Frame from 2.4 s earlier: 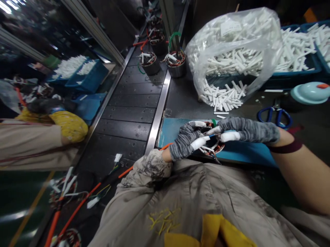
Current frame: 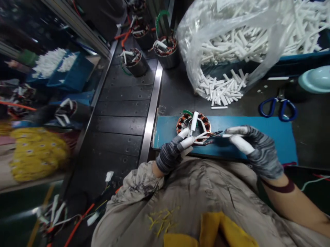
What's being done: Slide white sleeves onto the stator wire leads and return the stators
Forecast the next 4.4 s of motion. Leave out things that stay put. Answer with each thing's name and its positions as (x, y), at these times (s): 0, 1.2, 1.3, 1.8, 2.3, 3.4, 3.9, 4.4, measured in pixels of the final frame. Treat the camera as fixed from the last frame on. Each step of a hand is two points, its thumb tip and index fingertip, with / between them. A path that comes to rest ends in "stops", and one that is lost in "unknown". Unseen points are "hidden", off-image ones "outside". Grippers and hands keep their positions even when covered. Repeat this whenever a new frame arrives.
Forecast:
white sleeve tube: (229, 135) (209, 129) (209, 131) (216, 131) (220, 126) stops
white sleeve tube: (219, 108) (219, 108) (219, 108) (219, 108) (219, 108) (241, 117) (227, 141) (229, 141)
left hand: (188, 147)/(194, 137) (188, 144)/(198, 136) (188, 144)/(198, 135) (194, 145)/(198, 135) (200, 143)/(204, 132) (197, 143)/(206, 136) stops
right hand: (230, 134)/(227, 129) (208, 132)/(202, 127) (209, 130)/(204, 124) (207, 144)/(207, 142) (215, 139)/(215, 145) (239, 121)/(243, 108) (229, 143)/(225, 137) (230, 142)/(227, 137)

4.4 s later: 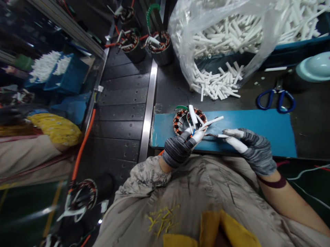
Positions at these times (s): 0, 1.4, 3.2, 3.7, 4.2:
copper-wound stator with orange cable: (190, 123) (190, 125) (86, 128) stops
copper-wound stator with orange cable: (132, 46) (132, 46) (126, 57) (128, 88) hidden
white sleeve tube: (226, 136) (205, 138) hidden hidden hidden
left hand: (192, 139)/(201, 133) (193, 142)/(198, 132) (136, 60)/(129, 52) (138, 92)/(133, 83) unknown
right hand: (227, 137)/(223, 132) (206, 129)/(200, 148) unknown

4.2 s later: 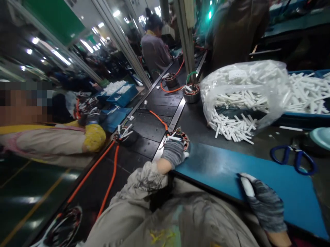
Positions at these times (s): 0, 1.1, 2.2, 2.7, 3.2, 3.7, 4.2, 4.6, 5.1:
white sleeve tube: hidden hidden hidden hidden hidden (248, 147) (239, 171) (228, 164) (221, 156)
right hand: (243, 181)/(241, 174) (215, 155)/(209, 148) (198, 157)/(199, 158) (217, 161)/(215, 158) (216, 163)/(220, 160) (246, 150)/(253, 147) (241, 173)/(238, 167) (229, 170)/(227, 162) (223, 154)/(217, 150)

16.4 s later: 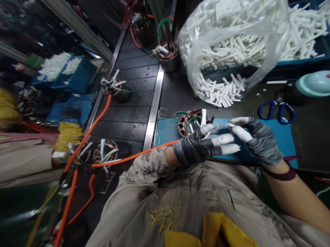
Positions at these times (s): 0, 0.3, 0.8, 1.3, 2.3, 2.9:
white sleeve tube: (235, 126) (231, 127) (210, 129) (218, 126) stops
white sleeve tube: hidden hidden hidden hidden (230, 143) (209, 145)
left hand: (215, 146)/(229, 148) (192, 144)/(198, 134) (187, 143)/(199, 137) (193, 143)/(200, 134) (193, 144)/(202, 140) (196, 145)/(195, 132)
right hand: (232, 126)/(231, 123) (229, 128)/(226, 124) (209, 133)/(201, 131) (217, 104)/(216, 104) (226, 147)/(223, 142) (218, 137)/(212, 141)

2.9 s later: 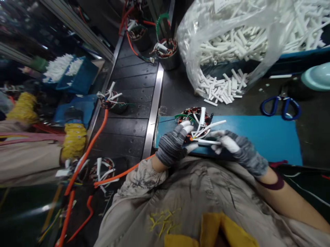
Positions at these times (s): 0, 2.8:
copper-wound stator with orange cable: (195, 123) (96, 132)
left hand: (196, 142)/(194, 129) (248, 132)/(254, 118)

